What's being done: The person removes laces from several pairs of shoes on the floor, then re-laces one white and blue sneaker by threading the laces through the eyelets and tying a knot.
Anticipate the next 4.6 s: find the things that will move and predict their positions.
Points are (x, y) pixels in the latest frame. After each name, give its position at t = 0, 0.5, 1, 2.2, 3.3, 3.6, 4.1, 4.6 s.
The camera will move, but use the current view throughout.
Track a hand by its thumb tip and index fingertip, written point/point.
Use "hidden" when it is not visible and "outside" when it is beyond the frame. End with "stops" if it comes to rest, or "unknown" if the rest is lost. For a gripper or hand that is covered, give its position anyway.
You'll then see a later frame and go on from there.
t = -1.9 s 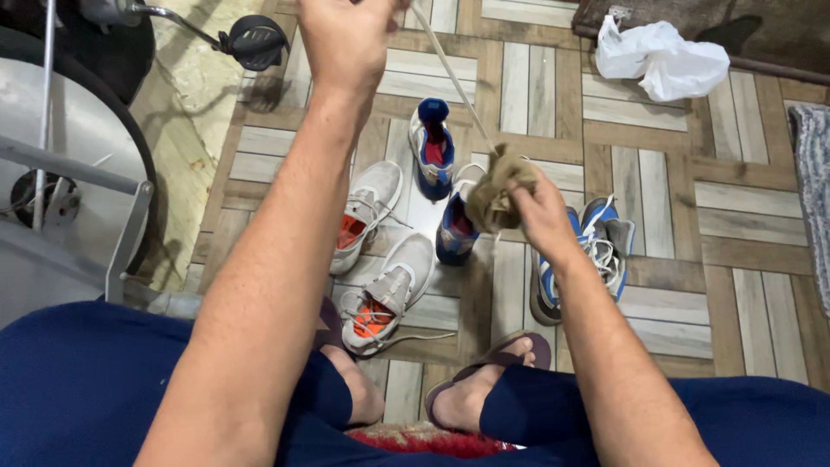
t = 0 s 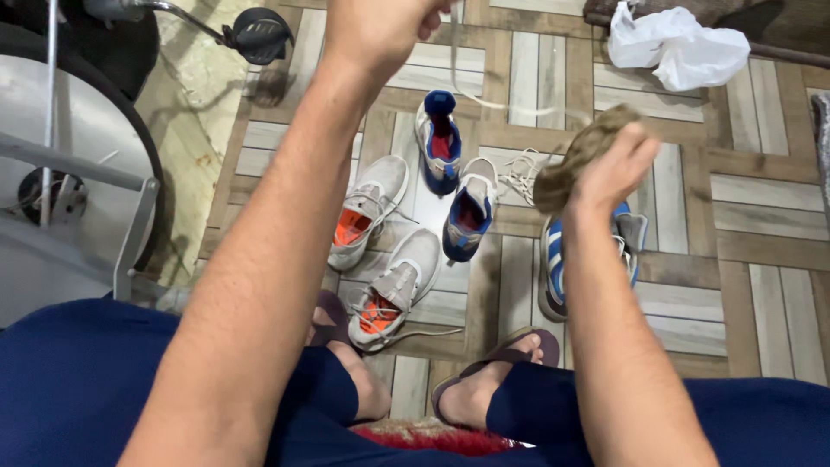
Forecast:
olive-brown cloth: (577, 158) (489, 145) (487, 154) (504, 219) (505, 226) (508, 227) (499, 239) (498, 246)
white shoelace: (473, 93) (483, 92) (492, 90) hidden (492, 171) (493, 178) (438, 140) (391, 137)
left hand: outside/(438, 2) (526, 68)/(523, 64) (493, 38)/(491, 38) (487, 156)/(466, 169) (458, 132)/(460, 178) (497, 154)/(499, 161) (385, 54)/(392, 58) (301, 42)/(314, 44)
right hand: (634, 127)/(626, 129) (499, 95)/(533, 69) (490, 135)/(500, 147) (494, 175)/(495, 183) (500, 185)/(498, 198) (496, 189)/(492, 190) (484, 210)/(488, 215) (482, 211)/(485, 223)

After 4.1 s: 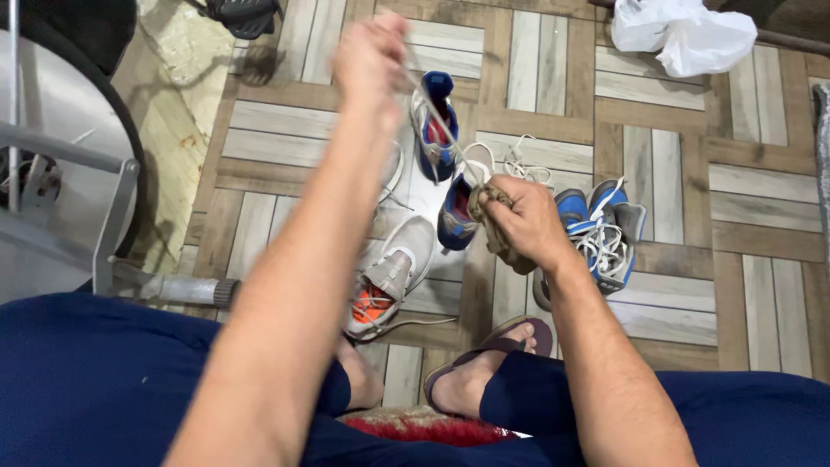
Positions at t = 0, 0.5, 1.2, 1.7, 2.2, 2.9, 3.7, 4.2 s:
olive-brown cloth: (499, 227) (498, 235) (509, 220) (495, 211) (496, 225) (500, 243) (526, 269) (539, 241)
white shoelace: (438, 123) (391, 118) (489, 158) (467, 125) (412, 92) (402, 159) (408, 169) (391, 125)
left hand: (385, 30)/(392, 35) (296, 16)/(309, 19) (493, 144)/(496, 149) (458, 63)/(468, 65) unknown
right hand: (486, 197)/(489, 202) (483, 198)/(485, 210) (498, 176)/(503, 188) (492, 191)/(495, 194) (494, 222)/(494, 222) (487, 209)/(489, 213) (517, 236)/(520, 239) (531, 201)/(539, 197)

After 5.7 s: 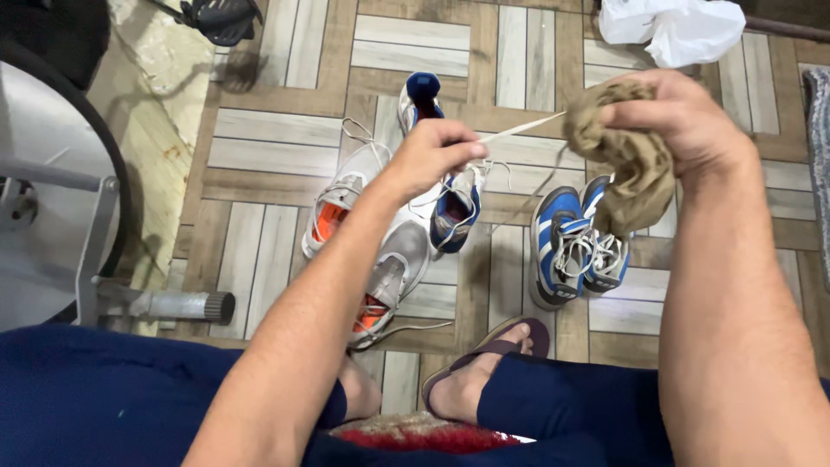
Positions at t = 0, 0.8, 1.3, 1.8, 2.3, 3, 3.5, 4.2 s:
olive-brown cloth: (628, 156) (580, 180) (572, 203) (590, 183) (493, 187) (496, 187) (491, 207) (498, 231)
white shoelace: (519, 130) (485, 177) (479, 162) (475, 164) (478, 170) (473, 183) (477, 162) (487, 174)
left hand: (480, 150)/(479, 154) (423, 183)/(420, 180) (411, 174)/(413, 178) (409, 150)/(409, 156) (480, 164)/(473, 173) (477, 169)/(469, 168) (470, 143)/(467, 143) (482, 173)/(481, 173)
right hand: (607, 118)/(592, 107) (568, 172)/(577, 144) (563, 164)/(558, 159) (584, 154)/(599, 140) (476, 184)/(488, 155) (477, 190)/(489, 165) (482, 192)/(488, 197) (494, 197)/(475, 192)

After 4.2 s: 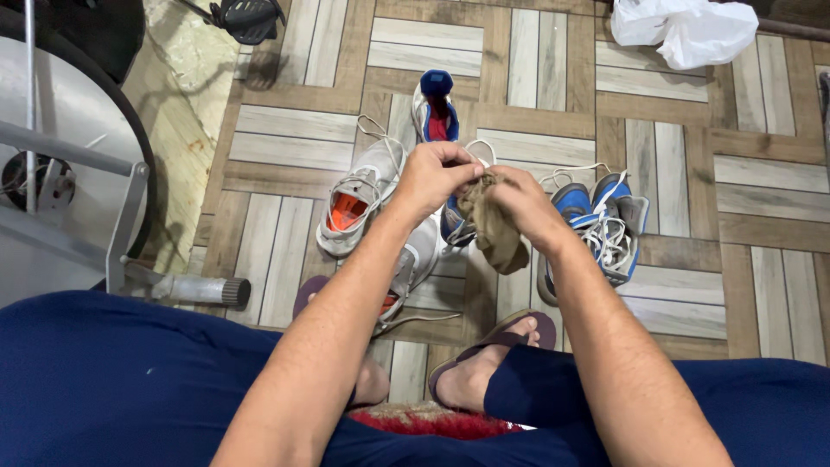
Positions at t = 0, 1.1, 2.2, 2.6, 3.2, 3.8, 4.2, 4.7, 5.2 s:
olive-brown cloth: (494, 223) (471, 220) (472, 242) (480, 240) (469, 250) (470, 243) (481, 247) (476, 253) (473, 252)
white shoelace: (485, 171) (471, 139) (481, 182) (464, 144) (437, 182) (477, 184) (465, 154) (434, 185) (473, 198)
left hand: (480, 168)/(478, 168) (461, 101)/(459, 101) (487, 166)/(483, 165) (442, 95)/(438, 97) (414, 143)/(408, 153) (481, 168)/(481, 171) (441, 90)/(441, 93) (404, 113)/(406, 129) (468, 180)/(469, 197)
right hand: (490, 190)/(472, 187) (491, 177)/(492, 175) (484, 195)/(486, 192) (486, 197)/(496, 199) (480, 203)/(487, 207) (481, 199)/(485, 198) (488, 203)/(498, 205) (487, 209)/(489, 210) (482, 207)/(481, 205)

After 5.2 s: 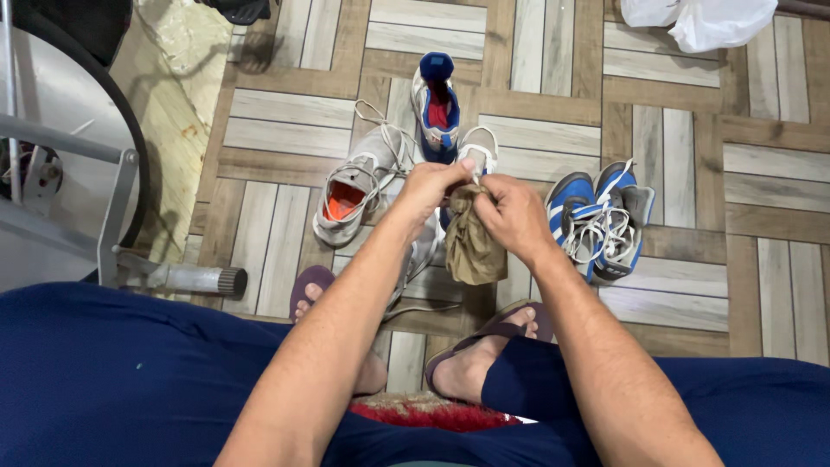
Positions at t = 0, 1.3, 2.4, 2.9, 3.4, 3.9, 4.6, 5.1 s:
olive-brown cloth: (472, 239) (472, 240) (476, 249) (498, 265) (505, 268) (502, 274) (501, 260) (501, 260)
white shoelace: (472, 184) (453, 174) (440, 148) (432, 152) (423, 150) (418, 136) (475, 156) (481, 138)
left hand: (467, 165)/(468, 183) (434, 152)/(434, 184) (406, 89)/(410, 95) (362, 75)/(372, 80) (329, 61)/(340, 66) (424, 92)/(431, 105) (459, 161)/(455, 171) (387, 136)/(386, 141)
right hand: (481, 193)/(481, 191) (482, 198)/(489, 201) (482, 205)/(489, 207) (496, 222)/(504, 223) (507, 235)/(515, 237) (507, 242)/(518, 239) (500, 157)/(491, 153) (592, 136)/(592, 122)

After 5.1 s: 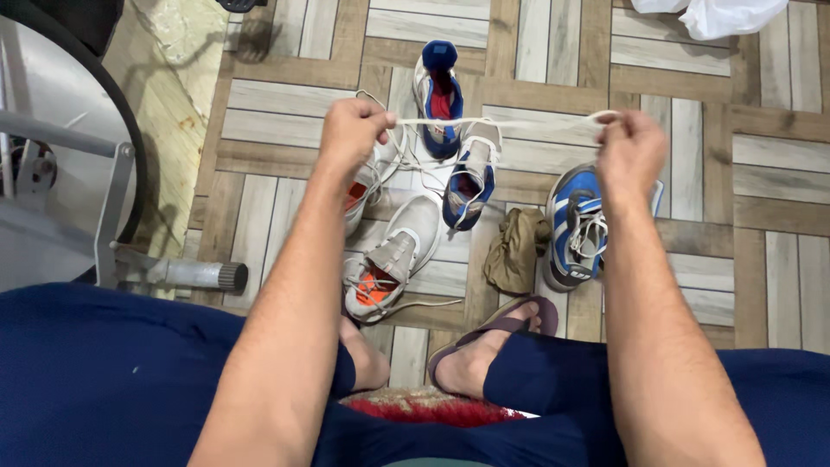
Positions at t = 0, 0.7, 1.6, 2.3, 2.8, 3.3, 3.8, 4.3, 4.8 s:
white shoelace: (399, 150) (399, 150) (471, 31) (465, 64) (412, 104) stops
white shoelace: (493, 123) (467, 162) (476, 152) (476, 152) (476, 152) (467, 167) (501, 203) (497, 241) hidden
white and blue sneaker: (471, 178) (471, 178) (471, 178) (471, 178) (471, 178) (473, 167) (469, 154) (475, 157) (491, 101)
left hand: (396, 120)/(394, 125) (444, 170)/(439, 172) (439, 150)/(437, 148) (447, 57)/(442, 47) (439, 146)/(440, 145) (452, 179)/(465, 186) (463, 191)/(465, 190) (474, 183)/(476, 185) (480, 142)/(484, 138)
right hand: (610, 121)/(611, 106) (497, 162)/(504, 160) (530, 41)/(535, 52) (492, 75)/(493, 77) (488, 162)/(490, 156) (480, 185)/(478, 173) (487, 200)/(495, 208) (488, 175)/(497, 181) (493, 153)/(505, 165)

